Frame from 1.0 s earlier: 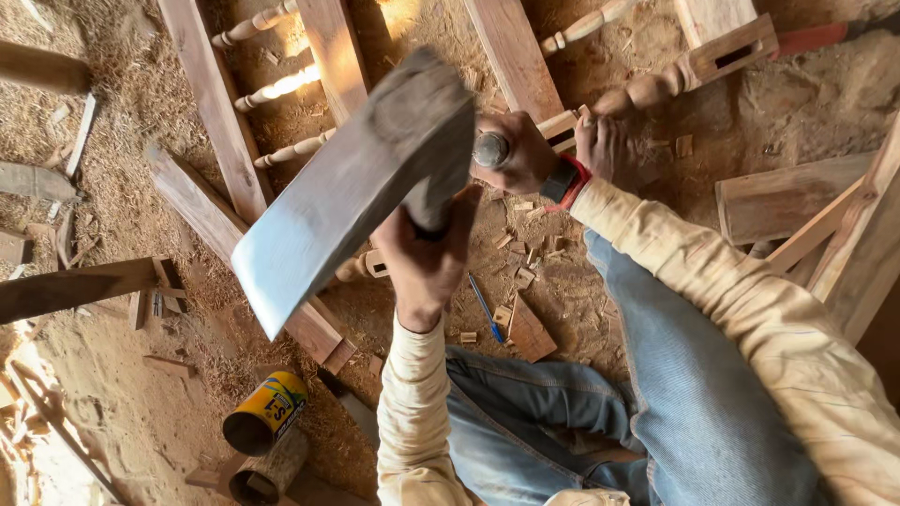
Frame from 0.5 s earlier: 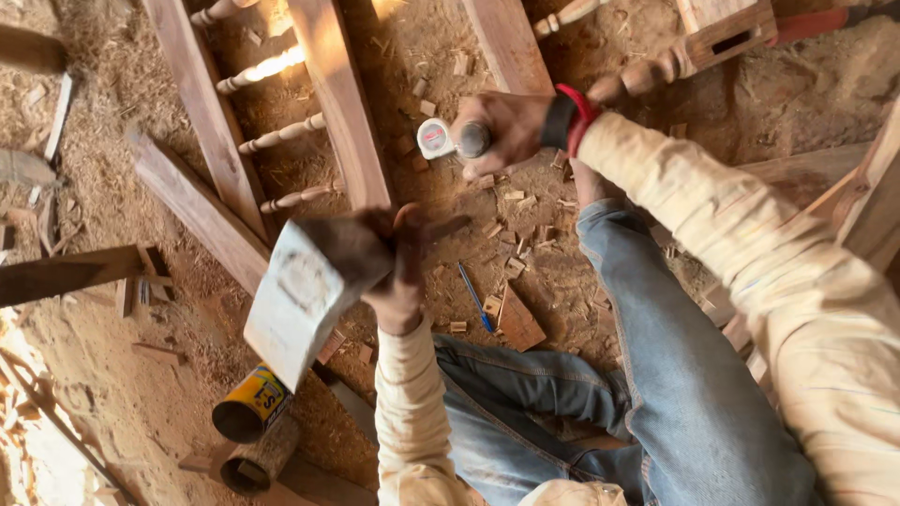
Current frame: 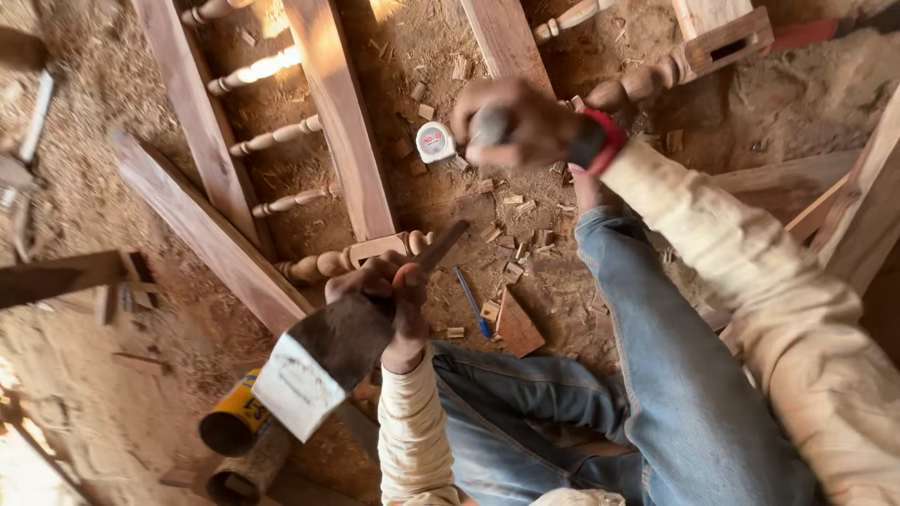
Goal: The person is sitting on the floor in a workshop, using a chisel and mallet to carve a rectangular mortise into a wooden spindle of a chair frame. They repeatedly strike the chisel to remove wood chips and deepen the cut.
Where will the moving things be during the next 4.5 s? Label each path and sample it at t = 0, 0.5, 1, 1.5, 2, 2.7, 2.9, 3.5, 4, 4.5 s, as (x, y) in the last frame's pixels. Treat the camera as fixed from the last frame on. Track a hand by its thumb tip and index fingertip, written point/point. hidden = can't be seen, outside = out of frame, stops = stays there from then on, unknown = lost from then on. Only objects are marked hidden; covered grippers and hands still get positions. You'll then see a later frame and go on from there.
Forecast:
steel adze hammer with wooden handle: (340, 343) (340, 369) (357, 358) (352, 368) (325, 375) (328, 369) (328, 372) (331, 379) (324, 378) (349, 381)
wood chisel with dark handle: (495, 128) (609, 63) (560, 116) (563, 122) (637, 79) (686, 57) (674, 67) (626, 89) (689, 56) (641, 77)
left hand: (410, 265)/(383, 291) (399, 284)/(368, 304) (421, 276)/(398, 311) (416, 283)/(397, 317) (376, 293)/(356, 319) (379, 289)/(354, 316) (377, 289)/(360, 317) (380, 297)/(365, 326) (370, 303)/(356, 331) (396, 297)/(381, 330)
right hand: (473, 148)/(480, 139) (594, 40)/(602, 26) (529, 127)/(549, 133) (534, 116)/(549, 117) (633, 57)/(645, 40) outside/(761, 27) (736, 9)/(725, 21) (659, 38)/(655, 51) outside/(767, 26) (661, 38)/(669, 31)

